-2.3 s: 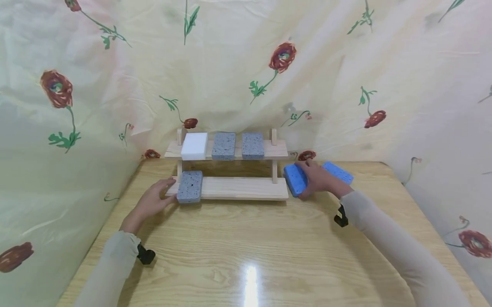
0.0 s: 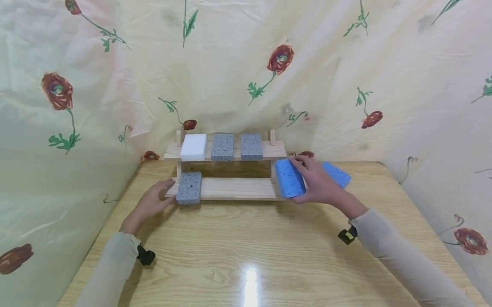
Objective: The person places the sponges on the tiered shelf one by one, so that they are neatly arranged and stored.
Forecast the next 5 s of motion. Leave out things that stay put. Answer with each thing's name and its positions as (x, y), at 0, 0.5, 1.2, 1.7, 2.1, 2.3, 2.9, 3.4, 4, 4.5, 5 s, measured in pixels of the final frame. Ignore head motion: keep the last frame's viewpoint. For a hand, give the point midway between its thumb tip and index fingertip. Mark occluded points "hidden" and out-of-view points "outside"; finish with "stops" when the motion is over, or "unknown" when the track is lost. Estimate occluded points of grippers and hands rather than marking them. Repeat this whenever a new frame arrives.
blue sponge: (290, 178) (276, 183) (259, 188) (247, 190) (239, 191) (237, 190) (229, 187) (224, 186) stops
right hand: (298, 179) (285, 183) (267, 188) (254, 190) (247, 190) (244, 190) (236, 188) (232, 186) (229, 187) stops

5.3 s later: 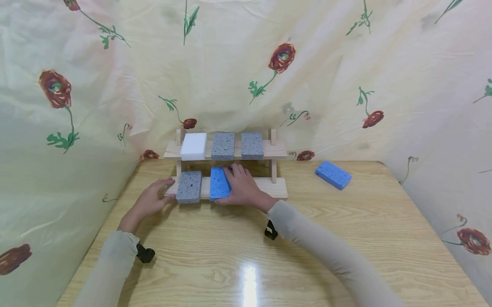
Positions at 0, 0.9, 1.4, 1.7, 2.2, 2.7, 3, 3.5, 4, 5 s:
right hand: (227, 185) (227, 185) (227, 185) (227, 186) (227, 186) (227, 186) (227, 186) (227, 186) (227, 186) (238, 186)

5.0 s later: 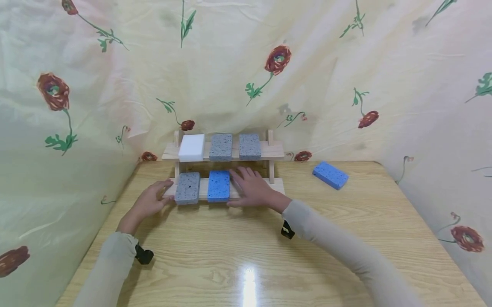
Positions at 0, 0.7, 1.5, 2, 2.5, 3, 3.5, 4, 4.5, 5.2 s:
right hand: (236, 186) (255, 189) (295, 183) (327, 175) (337, 178) (338, 178) (338, 179) (338, 179) (335, 178) (333, 178)

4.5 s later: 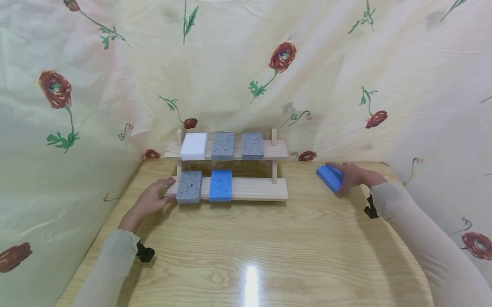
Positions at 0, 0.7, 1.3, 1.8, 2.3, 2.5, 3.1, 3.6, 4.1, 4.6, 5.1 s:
blue sponge: (331, 178) (330, 179) (327, 180) (323, 180) (318, 178) (314, 178) (302, 180) (293, 184) (278, 188) (267, 190) (262, 191)
right hand: (340, 179) (338, 179) (335, 181) (329, 179) (324, 178) (320, 178) (308, 180) (299, 184) (285, 188) (273, 191) (268, 192)

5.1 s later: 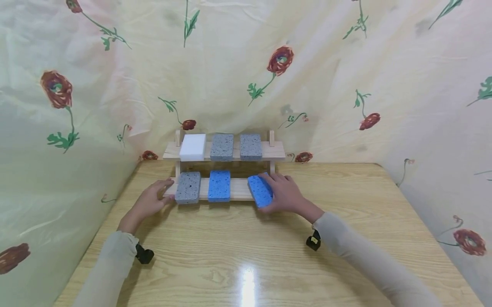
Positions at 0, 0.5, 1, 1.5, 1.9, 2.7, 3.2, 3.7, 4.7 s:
blue sponge: (261, 191) (254, 188) (253, 187) (252, 187) stops
right hand: (266, 192) (260, 189) (258, 189) stops

